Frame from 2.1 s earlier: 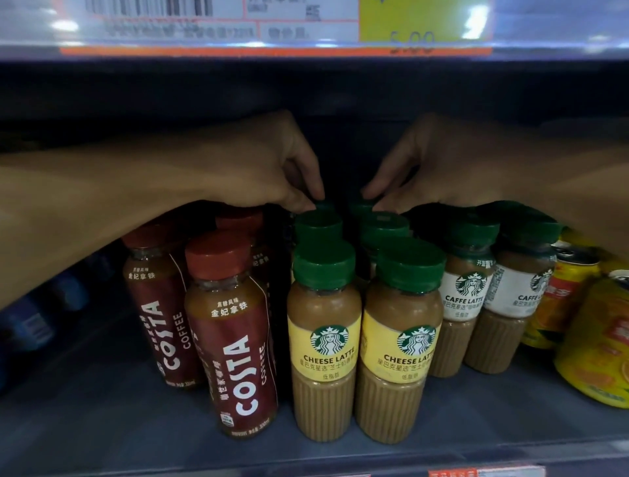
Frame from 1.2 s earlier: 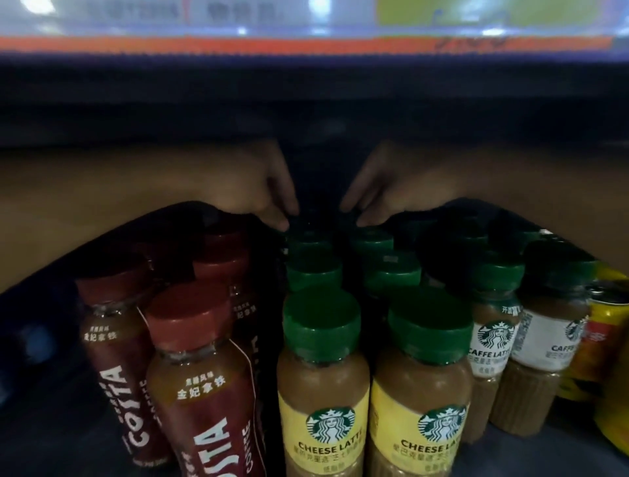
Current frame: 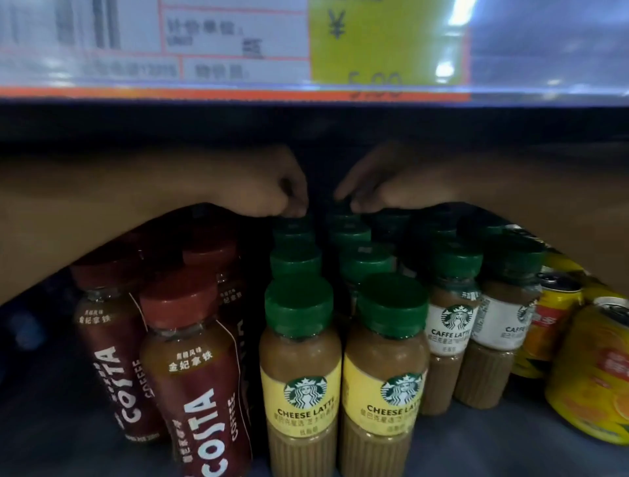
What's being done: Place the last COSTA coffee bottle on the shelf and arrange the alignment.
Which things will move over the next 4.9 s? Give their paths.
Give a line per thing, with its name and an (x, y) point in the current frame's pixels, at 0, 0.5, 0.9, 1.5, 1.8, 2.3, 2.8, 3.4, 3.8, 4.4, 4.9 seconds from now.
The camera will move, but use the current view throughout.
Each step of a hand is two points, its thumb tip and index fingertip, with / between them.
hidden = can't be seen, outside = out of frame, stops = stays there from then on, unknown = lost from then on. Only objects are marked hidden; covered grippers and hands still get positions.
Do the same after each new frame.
white-label Starbucks Caffe Latte bottle: (449, 329) (449, 329) (449, 331) (454, 360) (452, 374) (440, 373) stops
white-label Starbucks Caffe Latte bottle: (499, 325) (499, 325) (502, 326) (515, 352) (526, 370) stops
white-label Starbucks Caffe Latte bottle: hidden hidden hidden (569, 261) (569, 261) (569, 261) (569, 261) (494, 252) (475, 259) (452, 255) (425, 257)
white-label Starbucks Caffe Latte bottle: hidden hidden hidden outside outside outside outside (559, 255) (539, 263) (513, 262) (494, 258)
left hand: (302, 212)/(304, 215) (460, 234)/(443, 234) (473, 276)/(463, 239) (503, 301)/(481, 261) (508, 312)/(486, 264) (595, 339)/(516, 261) (457, 236)/(442, 206) (453, 251)/(447, 228) (447, 255)/(448, 237) (449, 262)/(456, 238) (406, 213)/(400, 195)
right hand: (352, 206)/(332, 202) (469, 232)/(449, 228) (519, 263)/(490, 233) (544, 285)/(519, 254) (566, 311)/(548, 274) outside/(577, 259) (488, 234)/(461, 206) (485, 248)/(487, 227) (496, 260)/(477, 239) (500, 262)/(480, 245) (453, 211)/(438, 195)

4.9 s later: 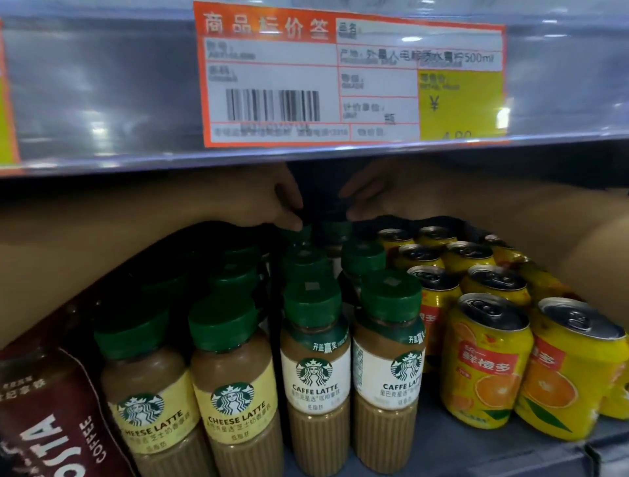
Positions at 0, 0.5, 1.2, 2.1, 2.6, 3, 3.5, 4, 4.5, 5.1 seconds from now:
red COSTA coffee bottle: (49, 418) (49, 418) (49, 418) (49, 418) (49, 418) (49, 418) (49, 418) (49, 418) (49, 418) (24, 427)
left hand: (302, 225)/(303, 208) (309, 238)/(310, 222) (305, 243)/(312, 231) (291, 226)/(295, 209) (299, 227)/(302, 217) (300, 228)/(303, 220) (272, 208)/(284, 189) (5, 231)/(33, 214) outside outside
right hand: (347, 220)/(334, 206) (340, 239)/(331, 220) (343, 246)/(336, 230) (330, 220)/(316, 206) (341, 221)/(323, 210) (346, 226)/(327, 217) (350, 193)/(324, 198) (134, 256)/(147, 259) outside outside

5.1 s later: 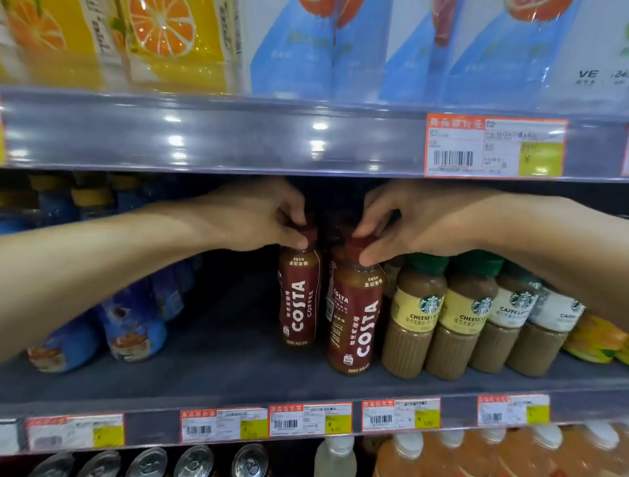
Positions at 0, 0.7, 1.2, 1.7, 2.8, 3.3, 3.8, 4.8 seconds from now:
red COSTA coffee bottle: (299, 287) (303, 310) stops
red COSTA coffee bottle: (339, 251) (339, 251) (339, 251) (346, 236) (355, 234) (355, 234) (355, 234) hidden
left hand: (311, 244)/(305, 232) (318, 267)/(308, 250) (295, 222)/(295, 215) (306, 221)/(312, 214) (306, 214)/(306, 204) (300, 213)/(304, 194) (305, 220)/(310, 213) (315, 204)/(311, 196)
right hand: (349, 262)/(354, 244) (348, 261)/(351, 244) (365, 219)/(363, 214) (344, 232)/(343, 227) (363, 192)/(360, 194) (339, 216)/(329, 205) (344, 217)/(337, 208) (306, 204)/(314, 196)

